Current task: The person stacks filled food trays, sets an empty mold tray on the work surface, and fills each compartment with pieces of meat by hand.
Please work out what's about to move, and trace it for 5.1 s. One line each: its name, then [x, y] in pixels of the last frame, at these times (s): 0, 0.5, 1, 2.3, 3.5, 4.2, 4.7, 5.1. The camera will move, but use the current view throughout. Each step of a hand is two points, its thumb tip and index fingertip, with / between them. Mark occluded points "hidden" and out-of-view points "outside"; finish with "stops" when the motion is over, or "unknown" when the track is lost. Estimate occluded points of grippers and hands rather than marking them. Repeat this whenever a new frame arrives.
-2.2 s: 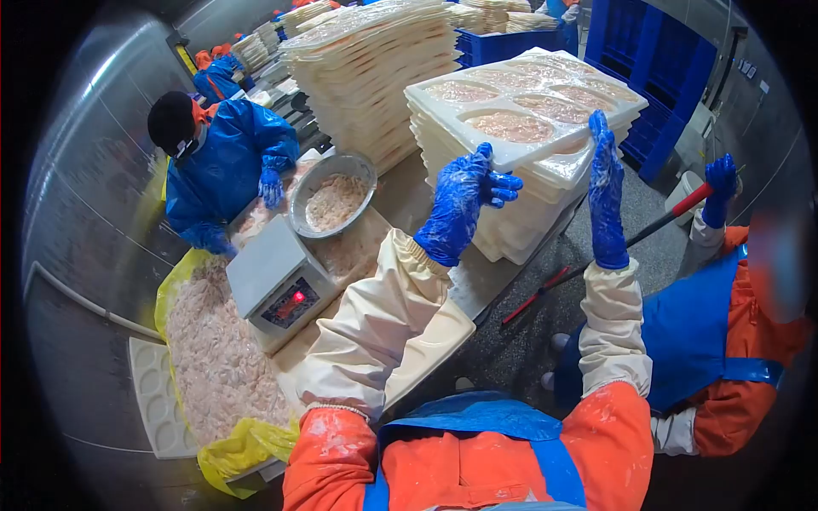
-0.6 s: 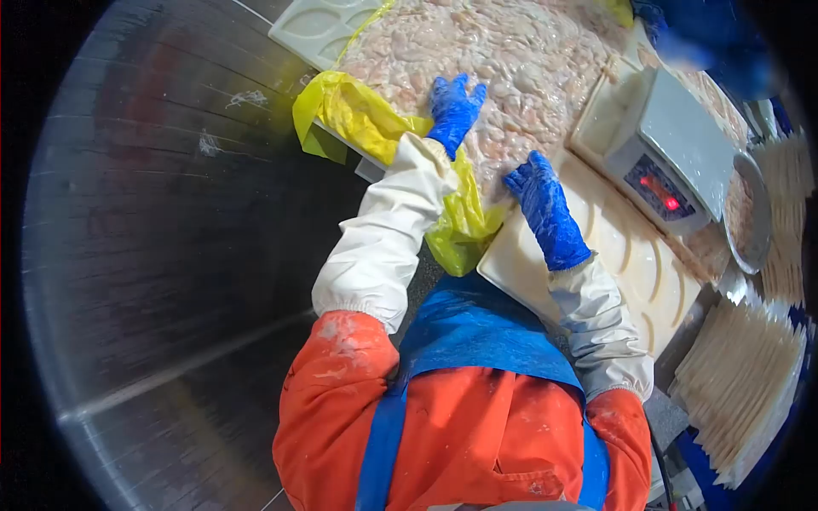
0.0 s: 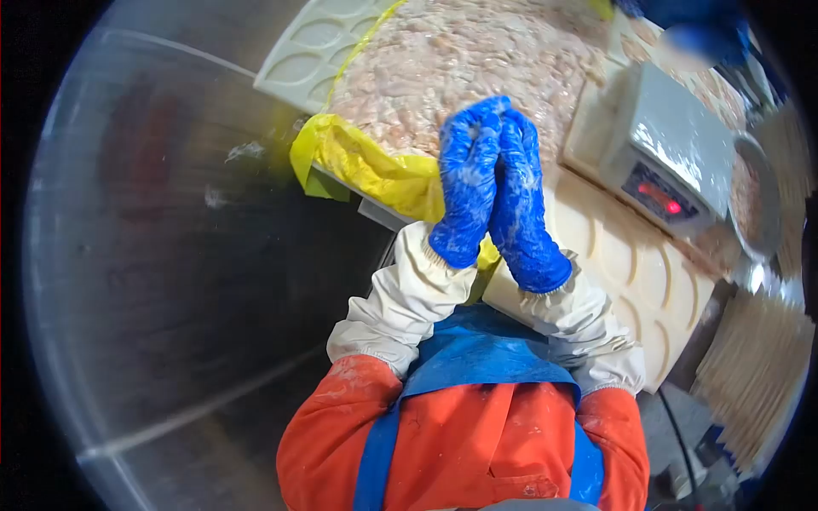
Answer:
handful of raw meat pieces: [496, 134] [630, 283] [637, 277] [648, 282] [641, 278] [635, 269] stops
piece of raw meat: hidden hidden hidden hidden [641, 261] [578, 310] [584, 302] [578, 306]
left hand: [488, 127]/[490, 108] [619, 266]/[627, 257] [609, 249]/[611, 245] [643, 278]/[641, 269] [652, 276]/[648, 271] [576, 323]/[588, 316] [586, 311]/[592, 294] [589, 314]/[589, 304]
right hand: [511, 132]/[496, 119] [649, 317]/[662, 302] [656, 351]/[668, 336] [651, 324]/[658, 314] [643, 285]/[650, 272] [633, 319]/[640, 305] [565, 340]/[568, 332] [571, 348]/[574, 340]

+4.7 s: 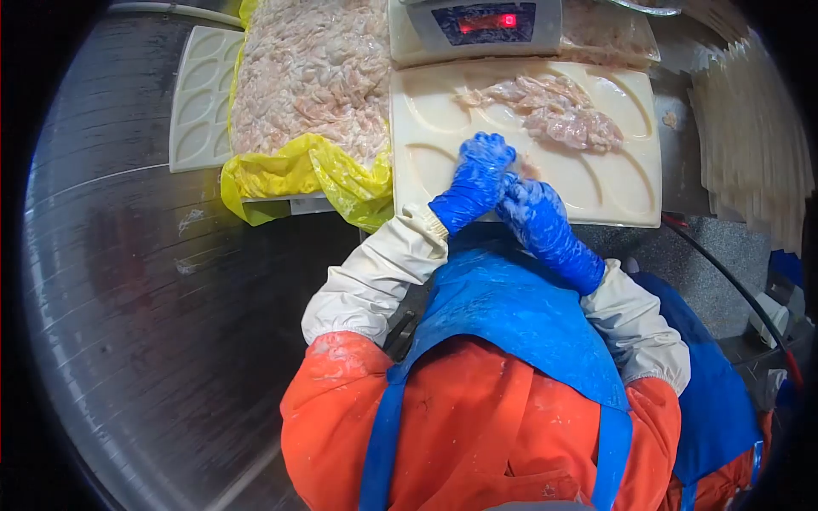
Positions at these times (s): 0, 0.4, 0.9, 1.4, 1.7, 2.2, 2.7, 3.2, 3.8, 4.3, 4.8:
handful of raw meat pieces: [550, 110] [550, 110] [550, 110] [550, 110] [550, 110] [559, 107] [557, 101] [538, 93] [550, 111] stops
piece of raw meat: [520, 172] [516, 179] [504, 160] [497, 173] [509, 179] [488, 160] stops
piece of raw meat: hidden hidden hidden hidden hidden hidden hidden [574, 124] [563, 170] [580, 192] [566, 182]
left hand: [513, 174]/[509, 155] [514, 173]/[509, 164] [498, 157]/[491, 144] [477, 172]/[490, 139] [492, 176]/[494, 150] [573, 135]/[565, 121] [568, 131]/[560, 121] [570, 142]/[563, 134] [542, 159]/[544, 157] [580, 229]/[600, 202] [567, 214]/[580, 184]
right hand: [505, 213]/[502, 203] [519, 218]/[514, 208] [505, 206]/[499, 174] [517, 213]/[512, 190] [552, 192]/[548, 165] [613, 122]/[625, 103] [596, 127]/[599, 103] [579, 126]/[583, 114] [656, 193]/[664, 183] [656, 202]/[651, 193] [579, 207]/[576, 193]

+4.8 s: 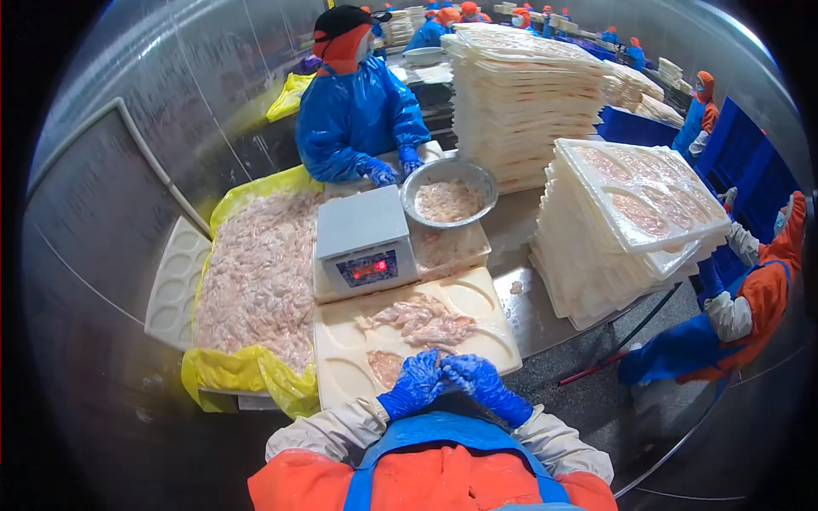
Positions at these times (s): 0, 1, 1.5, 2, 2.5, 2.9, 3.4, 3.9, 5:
left hand: [446, 383]/[449, 359] [424, 367]/[433, 347] [435, 366]/[440, 353] [417, 364]/[424, 342] [426, 361]/[431, 345] [438, 393]/[448, 380] [436, 366]/[445, 344] [446, 337]/[444, 330] [472, 313]/[474, 306]
right hand: [448, 373]/[445, 365] [449, 383]/[444, 378] [460, 374]/[456, 364] [463, 380]/[458, 368] [454, 376]/[451, 365] [443, 354]/[440, 342] [448, 378]/[448, 368] [462, 314]/[462, 308] [502, 302]/[496, 291]

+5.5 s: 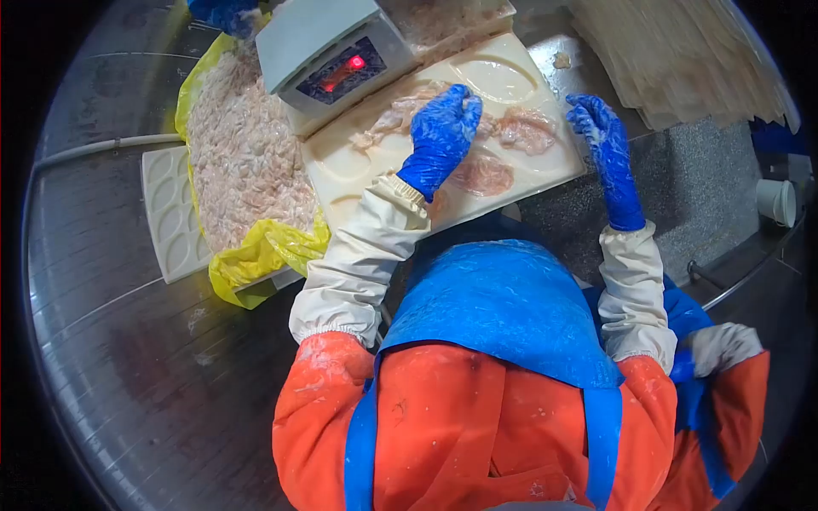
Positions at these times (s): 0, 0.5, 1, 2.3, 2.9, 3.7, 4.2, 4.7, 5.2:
handful of raw meat pieces: [404, 115] [404, 115] [404, 115] [435, 108] [415, 111] stops
piece of raw meat: [524, 132] [535, 146] [532, 147] hidden [543, 144] stops
piece of raw meat: hidden hidden hidden hidden [458, 141] [458, 138] [365, 210] [363, 207] [376, 220]
left hand: [479, 103]/[469, 97] [508, 151]/[518, 133] [520, 183]/[529, 164] [430, 138]/[427, 129] [442, 164]/[437, 155] [448, 143]/[446, 133] [323, 224]/[332, 212] [352, 245]/[355, 220] [341, 173]/[333, 161]
right hand: [573, 111]/[570, 99] [555, 157]/[556, 146] [556, 150]/[555, 137] [491, 144]/[493, 109] [477, 137]/[475, 122] [462, 139]/[455, 131] [385, 239]/[377, 234] [360, 254]/[351, 224] [384, 197]/[382, 171]

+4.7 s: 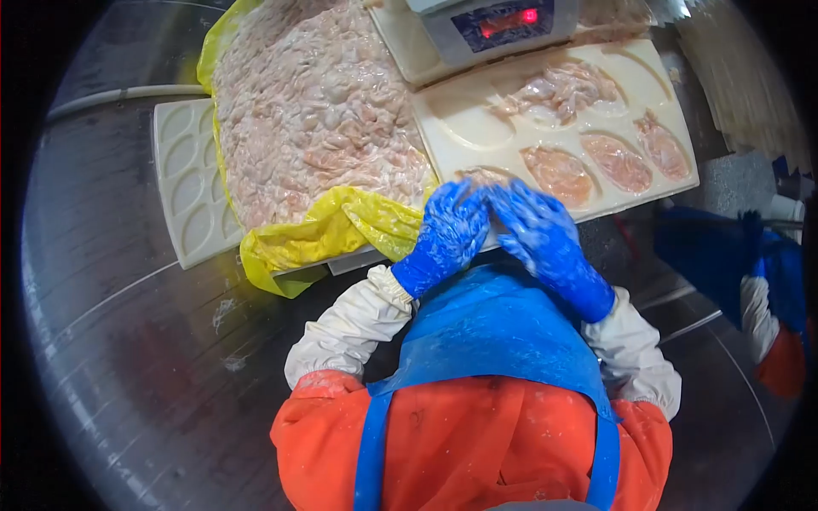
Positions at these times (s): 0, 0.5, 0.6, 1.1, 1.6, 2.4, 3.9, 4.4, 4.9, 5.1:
handful of raw meat pieces: [562, 92] [562, 92] [562, 92] [565, 91] [580, 106] [592, 97] stops
piece of raw meat: [486, 183] [500, 201] stops
piece of raw meat: hidden hidden hidden hidden [526, 80] [498, 132] [483, 128] [488, 128] stops
left hand: [482, 227]/[492, 197] [505, 138]/[495, 121] [540, 100]/[526, 82] [551, 98]/[537, 89] [515, 75]/[516, 69] [442, 133]/[441, 122] [474, 129]/[479, 119] [458, 131]/[466, 117] [468, 145]/[483, 113] [471, 131]/[470, 89]
right hand: [506, 240]/[498, 202] [557, 177]/[552, 146] [568, 136]/[571, 101] [594, 90]/[599, 64] [598, 80]/[600, 62] [525, 150]/[522, 137] [497, 128]/[489, 119] [519, 157]/[510, 135] [493, 160]/[484, 138] [518, 131]/[510, 110]

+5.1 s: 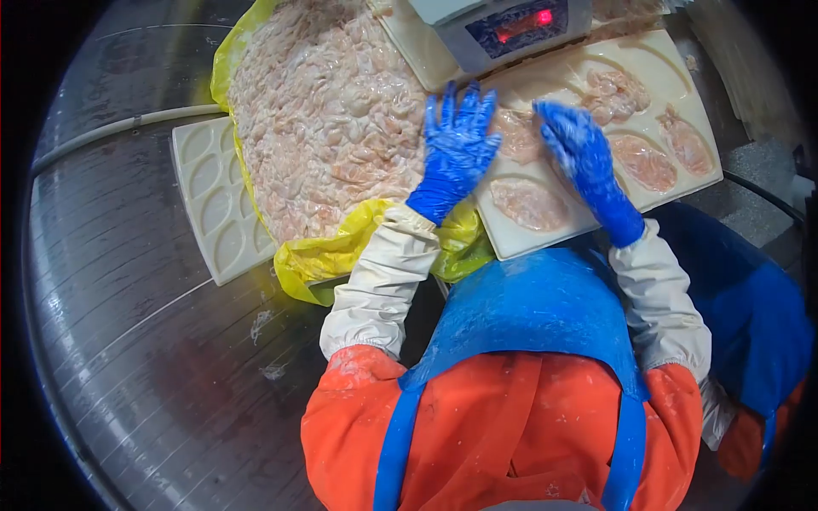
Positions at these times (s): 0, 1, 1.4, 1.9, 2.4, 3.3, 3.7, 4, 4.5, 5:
handful of raw meat pieces: [615, 95] [615, 95] [629, 97] [617, 98] [646, 100] stops
piece of raw meat: [514, 134] [481, 119] [469, 114] stops
piece of raw meat: hidden hidden hidden [555, 102] [575, 89] [560, 110] [551, 114] [567, 110] [566, 109] [551, 107]
left hand: [496, 139]/[491, 96] [538, 137]/[532, 127] [599, 96]/[590, 93] [536, 98]/[527, 90] [570, 90]/[562, 87] [542, 135]/[539, 127] [529, 113]/[545, 101] [564, 100]/[580, 88] [547, 98]/[559, 93] [531, 108]/[532, 100]
right hand: [542, 137]/[533, 116] [650, 34]/[644, 8] [656, 114]/[652, 99] [640, 99]/[638, 86] [591, 91]/[585, 75] [613, 120]/[601, 108] [572, 145]/[565, 127] [567, 147]/[563, 126] [578, 145]/[580, 122] [574, 153]/[571, 106]

